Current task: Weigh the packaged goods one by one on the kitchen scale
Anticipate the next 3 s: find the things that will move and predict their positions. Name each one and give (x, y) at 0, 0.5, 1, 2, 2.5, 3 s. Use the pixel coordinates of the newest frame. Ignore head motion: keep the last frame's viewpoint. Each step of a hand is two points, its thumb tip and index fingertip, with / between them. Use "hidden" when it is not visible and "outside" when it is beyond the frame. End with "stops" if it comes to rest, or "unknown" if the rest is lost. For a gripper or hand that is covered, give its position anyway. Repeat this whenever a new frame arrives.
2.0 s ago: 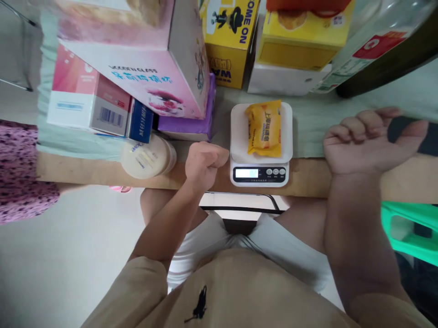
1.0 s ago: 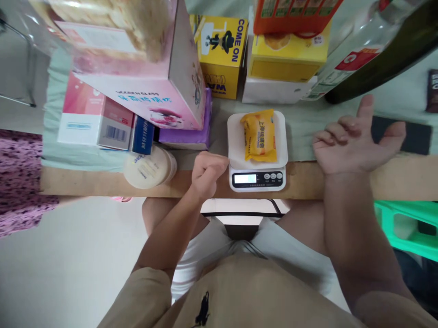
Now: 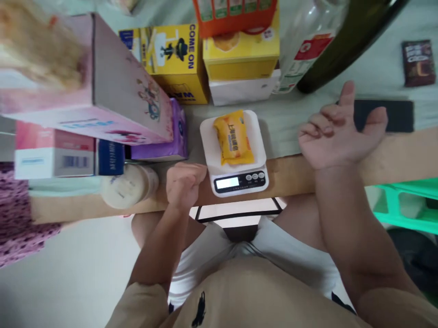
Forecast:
yellow snack packet: (233, 138) (233, 138) (233, 136) (234, 137) (246, 139) hidden
left hand: (196, 173)/(182, 187) (187, 174)/(179, 189) (260, 174)/(238, 134) (253, 194)/(233, 139) (254, 203)/(245, 147) (193, 211)/(191, 152)
right hand: (388, 89)/(345, 84) (367, 91)/(327, 93) (248, 154)/(241, 134) (243, 166)/(236, 144) (253, 146)/(260, 138) unknown

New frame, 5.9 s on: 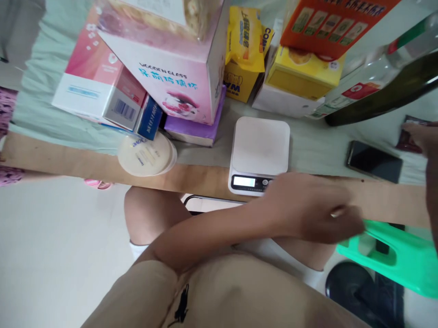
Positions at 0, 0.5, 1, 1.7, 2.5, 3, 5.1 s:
brown cocoa packet: hidden outside (369, 141) (261, 151) (261, 151) (261, 151) (421, 138)
left hand: (349, 211)/(315, 215) outside/(419, 189) (364, 160)/(347, 127) (255, 150)/(252, 148) (229, 159)/(211, 172) (232, 162)/(215, 170) (229, 153)/(211, 164)

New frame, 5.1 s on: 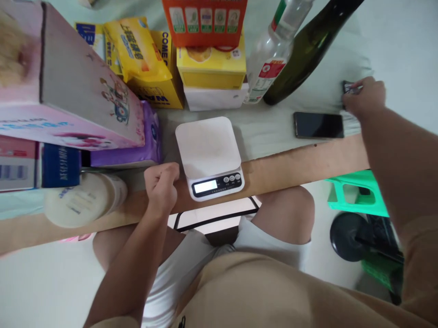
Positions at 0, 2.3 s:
brown cocoa packet: (351, 92) (330, 132)
left hand: (177, 169)/(162, 186) (161, 181)/(179, 168)
right hand: (347, 97)/(353, 90) (250, 138)/(246, 112)

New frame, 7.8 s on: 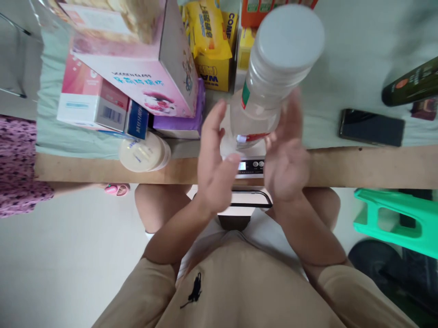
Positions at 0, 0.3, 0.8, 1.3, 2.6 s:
left hand: (230, 163)/(224, 105) (211, 168)/(206, 181) (217, 159)/(201, 176) (216, 158)/(200, 175) (215, 158)/(198, 173)
right hand: (308, 133)/(295, 90) (321, 139)/(299, 153) (312, 137)/(297, 158) (313, 137)/(296, 158) (317, 137)/(300, 157)

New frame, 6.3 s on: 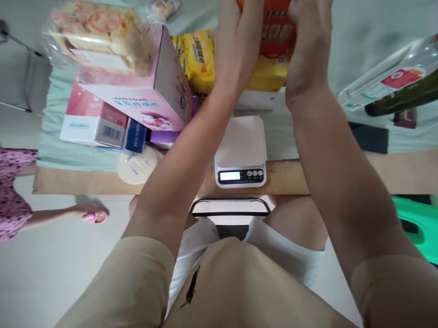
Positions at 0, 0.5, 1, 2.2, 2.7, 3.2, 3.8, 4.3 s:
orange detergent box: (274, 26) (298, 57) (244, 142) (241, 138) (241, 138) (241, 138) (243, 139) (321, 114)
right hand: (293, 5)/outside (276, 120)/(296, 55) (262, 178)/(274, 133) (312, 182)/(296, 178) (306, 210)/(295, 211) (284, 157)/(281, 145) (258, 173)/(270, 137) (322, 158)/(349, 114)

